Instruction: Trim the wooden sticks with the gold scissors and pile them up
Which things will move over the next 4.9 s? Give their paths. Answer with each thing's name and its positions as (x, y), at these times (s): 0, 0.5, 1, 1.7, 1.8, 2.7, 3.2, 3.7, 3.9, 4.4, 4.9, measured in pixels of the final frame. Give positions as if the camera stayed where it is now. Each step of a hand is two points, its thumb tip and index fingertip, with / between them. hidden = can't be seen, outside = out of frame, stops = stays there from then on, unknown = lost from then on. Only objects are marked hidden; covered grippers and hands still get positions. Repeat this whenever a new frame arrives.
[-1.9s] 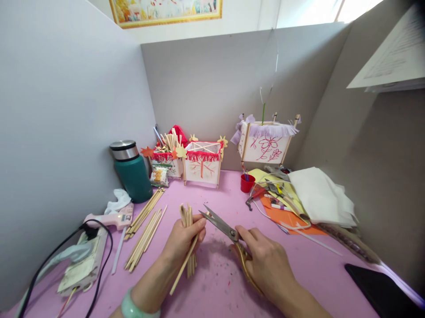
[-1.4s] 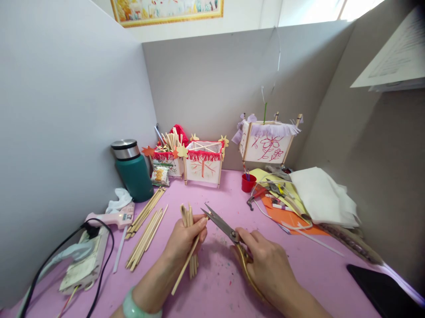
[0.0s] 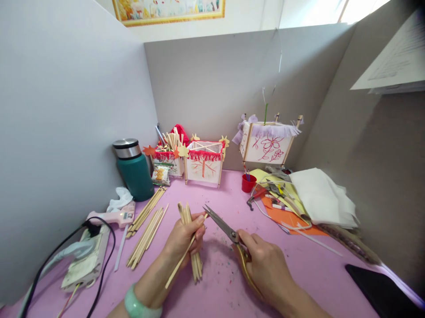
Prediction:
right hand: (241, 245)/(236, 237) (238, 242)/(237, 234) (242, 244)/(237, 238) (238, 246)/(239, 252) (237, 245)/(239, 248) (238, 243)/(240, 245) (238, 243)/(238, 239) (240, 245)/(236, 243) (239, 246)/(238, 248) (239, 243)/(237, 237) (244, 245)/(240, 243)

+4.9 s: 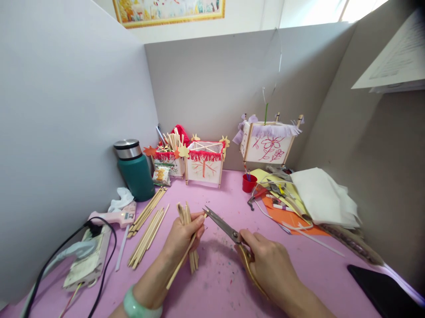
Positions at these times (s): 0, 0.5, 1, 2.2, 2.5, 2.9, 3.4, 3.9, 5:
gold-handled scissors: (241, 243) (241, 242) (241, 244) (240, 242) (240, 242) (240, 245) (242, 240) (244, 239) (253, 237)
single wooden stick: (187, 251) (187, 249) (186, 251) (189, 248) (187, 248) (185, 250) (188, 246) (189, 247) (190, 234)
left hand: (206, 215)/(206, 221) (205, 214)/(203, 225) (206, 216)/(204, 225) (205, 214)/(208, 214) (203, 213)/(204, 214) (204, 216)/(204, 216) (204, 214)/(206, 212) (206, 214)/(209, 212) (205, 208)/(199, 222)
right hand: (244, 245)/(241, 243) (242, 244)/(240, 241) (244, 245)/(241, 246) (240, 244)/(240, 247) (243, 245)/(239, 240) (244, 248)/(239, 244) (240, 242)/(241, 240) (244, 240)/(244, 236) (249, 221)/(241, 236)

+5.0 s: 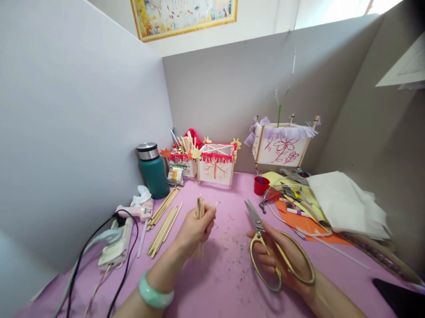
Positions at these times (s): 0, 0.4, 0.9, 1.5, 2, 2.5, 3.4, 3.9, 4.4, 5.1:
gold-handled scissors: (264, 237) (263, 234) (263, 236) (255, 239) (252, 236) (253, 238) (253, 242) stops
bundle of wooden sticks: (199, 225) (169, 217) (185, 213) (206, 230) stops
single wooden stick: hidden hidden hidden (213, 231) (208, 237) (207, 240) (202, 241) stops
left hand: (216, 206)/(210, 218) (179, 213)/(177, 214) (199, 212)/(196, 218) (226, 216)/(226, 210) (218, 220)/(220, 210) (223, 215)/(221, 212) (223, 217)/(222, 215) (222, 215)/(222, 214) (223, 219)/(223, 216) (223, 219)/(223, 220)
right hand: (260, 221)/(251, 235) (260, 223)/(250, 235) (254, 230)/(246, 238) (247, 241)/(246, 248) (246, 246)/(249, 233) (248, 243)/(250, 225) (249, 243)/(247, 240) (248, 243)/(247, 236) (249, 244)/(248, 240) (251, 242)/(249, 240)

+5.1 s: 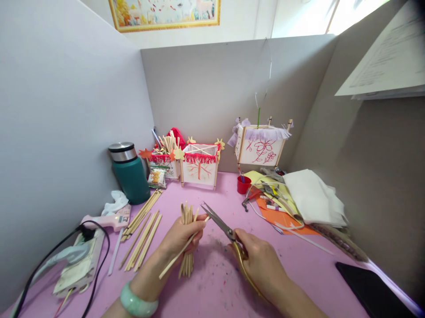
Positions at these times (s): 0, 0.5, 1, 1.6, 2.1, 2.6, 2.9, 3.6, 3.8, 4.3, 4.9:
left hand: (206, 223)/(206, 224) (209, 225)/(209, 221) (206, 224)/(210, 217) (207, 222)/(205, 220) (208, 224)/(208, 219) (206, 223)/(210, 219) (206, 221)/(204, 219) (212, 227)/(210, 226) (213, 227)/(213, 222) (207, 221)/(211, 214) (208, 218)/(207, 220)
right hand: (234, 243)/(232, 241) (231, 247)/(232, 242) (230, 242)/(235, 241) (228, 249)/(230, 233) (232, 246)/(233, 244) (231, 242)/(236, 238) (230, 247)/(231, 233) (231, 248)/(231, 238) (232, 245)/(233, 245) (233, 242)/(233, 235) (232, 246)/(231, 233)

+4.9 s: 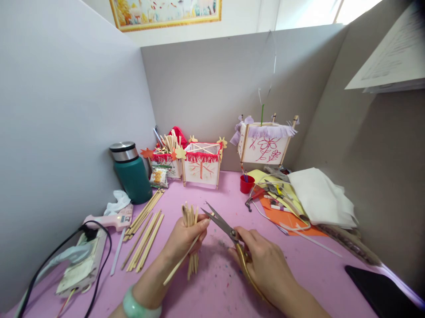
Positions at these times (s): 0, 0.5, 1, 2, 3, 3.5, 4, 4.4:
gold-handled scissors: (238, 243) (239, 246) (239, 241) (239, 245) (239, 245) (234, 245) (250, 235) (265, 223)
single wooden stick: (188, 251) (187, 256) (188, 251) (190, 257) (188, 252) (197, 239) (215, 225) (225, 219)
left hand: (211, 219)/(209, 221) (213, 222)/(211, 220) (211, 220)/(211, 217) (215, 223)/(215, 220) (211, 220)/(212, 217) (196, 208)/(192, 204) (197, 206)/(193, 202) (197, 207)/(198, 207)
right hand: (236, 247)/(234, 234) (239, 246)/(237, 247) (235, 245)/(235, 238) (237, 246)/(238, 248) (236, 246)/(239, 250) (223, 252)/(222, 246) (236, 241)/(235, 234) (251, 225)/(252, 216)

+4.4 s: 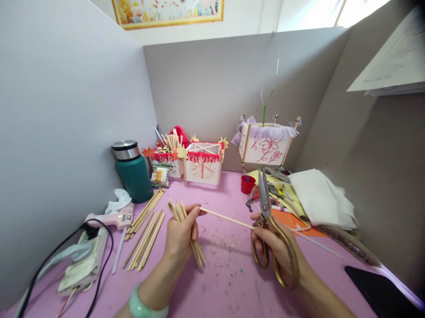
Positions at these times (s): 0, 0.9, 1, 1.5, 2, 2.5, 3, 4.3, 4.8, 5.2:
gold-handled scissors: (267, 223) (268, 224) (258, 230) (254, 232) (241, 241) (239, 245) (239, 245) (240, 243) stops
bundle of wooden sticks: (188, 234) (197, 256) (204, 263) (198, 249) (197, 242) (198, 244) (198, 244) (198, 243) (196, 241) (196, 241)
single wooden stick: (227, 218) (227, 255) (217, 273) (198, 256) (194, 251) (195, 254) (195, 256) (195, 257) (194, 252) (194, 252)
left hand: (199, 207)/(200, 207) (212, 225)/(232, 244) (231, 243)/(241, 253) (217, 229)/(221, 218) (212, 221)/(210, 229) (215, 220)/(209, 231) (216, 221)/(210, 233) (219, 221)/(213, 231) (215, 219)/(216, 217) (216, 218)/(209, 229)
right hand: (253, 225)/(254, 216) (261, 233)/(253, 227) (251, 240)/(245, 236) (247, 234)/(245, 226) (245, 243)/(237, 229) (245, 246)/(236, 229) (243, 245)/(236, 228) (245, 243)/(237, 234) (247, 239)/(241, 235) (246, 243)/(237, 226)

